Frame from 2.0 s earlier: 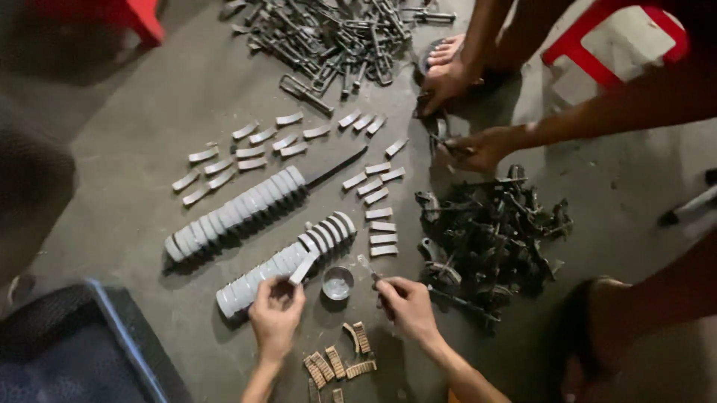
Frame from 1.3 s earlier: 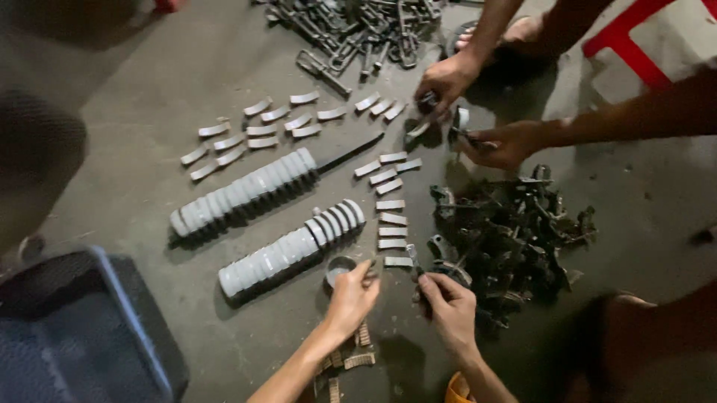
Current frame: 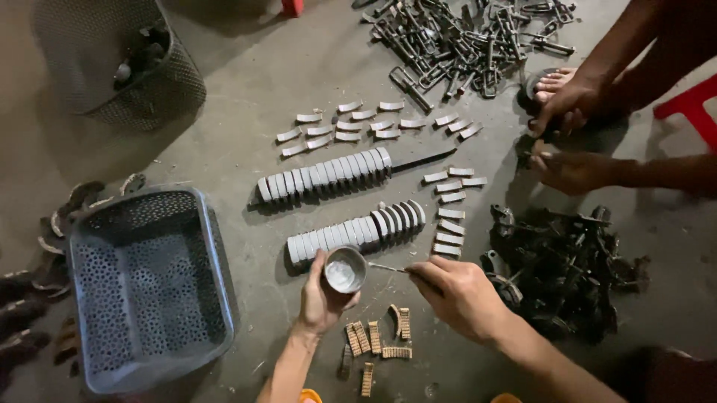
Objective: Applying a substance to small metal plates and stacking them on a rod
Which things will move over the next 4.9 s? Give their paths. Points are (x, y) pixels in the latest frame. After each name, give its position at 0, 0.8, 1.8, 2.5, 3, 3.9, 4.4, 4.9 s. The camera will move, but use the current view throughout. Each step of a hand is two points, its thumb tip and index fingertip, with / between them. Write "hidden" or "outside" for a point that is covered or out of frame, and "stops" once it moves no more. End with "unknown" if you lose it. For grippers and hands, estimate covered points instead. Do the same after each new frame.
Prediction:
small round metal cup of paste: (344, 271) (352, 282) (350, 271) (354, 270) (358, 275) (355, 275) (346, 266) (305, 281)
thin metal spatula with dark handle: (401, 271) (371, 277) (378, 278) (379, 273) (382, 271) (379, 278) (378, 277) (383, 256)
left hand: (318, 252)/(353, 247) (333, 245)/(355, 259) (322, 248)/(354, 248) (329, 249)/(356, 245) (332, 249)/(358, 251) (332, 248)/(361, 251) (319, 260)/(345, 253) (311, 302)/(284, 279)
right hand: (414, 279)/(409, 268) (387, 284)/(389, 281) (386, 281)/(385, 292) (384, 276)/(385, 287) (386, 276)/(393, 279) (381, 285)/(392, 289) (386, 284)/(390, 277) (392, 268)/(389, 249)

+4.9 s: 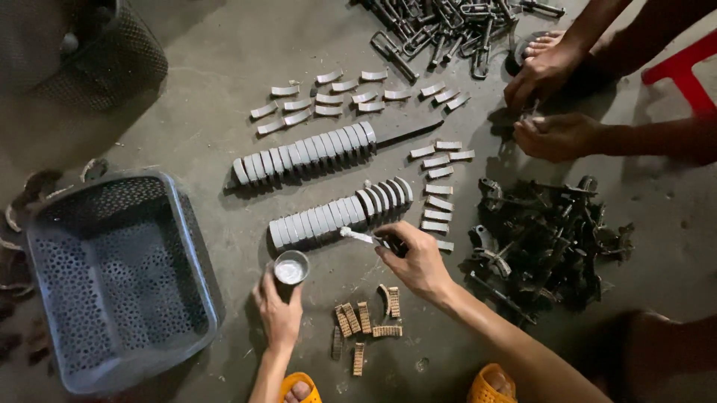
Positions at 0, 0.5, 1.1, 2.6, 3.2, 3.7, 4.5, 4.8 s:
thin metal spatula with dark handle: (371, 240) (374, 240) (388, 221) (409, 209) (378, 207) (378, 229) (380, 230) (418, 203)
small curved ribbed plate: (343, 321) (343, 321) (337, 241) (357, 236) (370, 241) (354, 224) (359, 232) (360, 235)
left hand: (299, 288)/(270, 267) (318, 315)/(336, 301) (329, 265)/(319, 247) (347, 256)/(337, 236) (361, 267)/(345, 230) (352, 252)/(340, 234) (355, 254)/(347, 253) (352, 260)/(341, 244)
right hand: (381, 251)/(377, 232) (384, 253)/(379, 231) (401, 236)/(391, 241) (417, 222)/(411, 222) (382, 230)/(377, 216) (386, 243)/(378, 246) (388, 240)/(385, 241) (422, 213)/(416, 212)

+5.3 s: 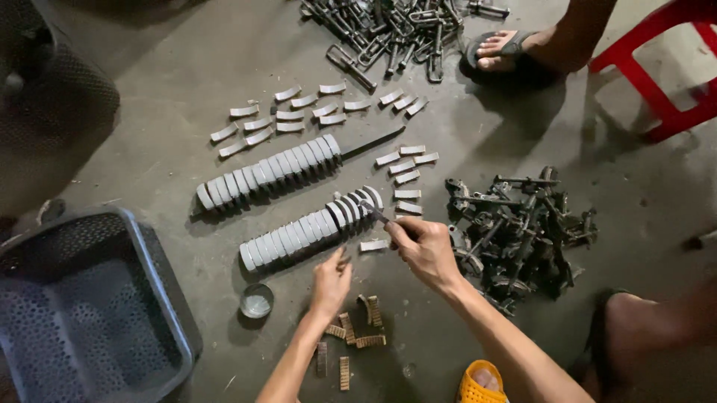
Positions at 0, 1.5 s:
thin metal spatula with dark handle: (379, 216) (348, 244)
small curved ribbed plate: (365, 309) (320, 247)
left hand: (352, 269)/(348, 250) (326, 271)/(314, 254)
right hand: (392, 226)/(388, 235) (362, 253)/(360, 262)

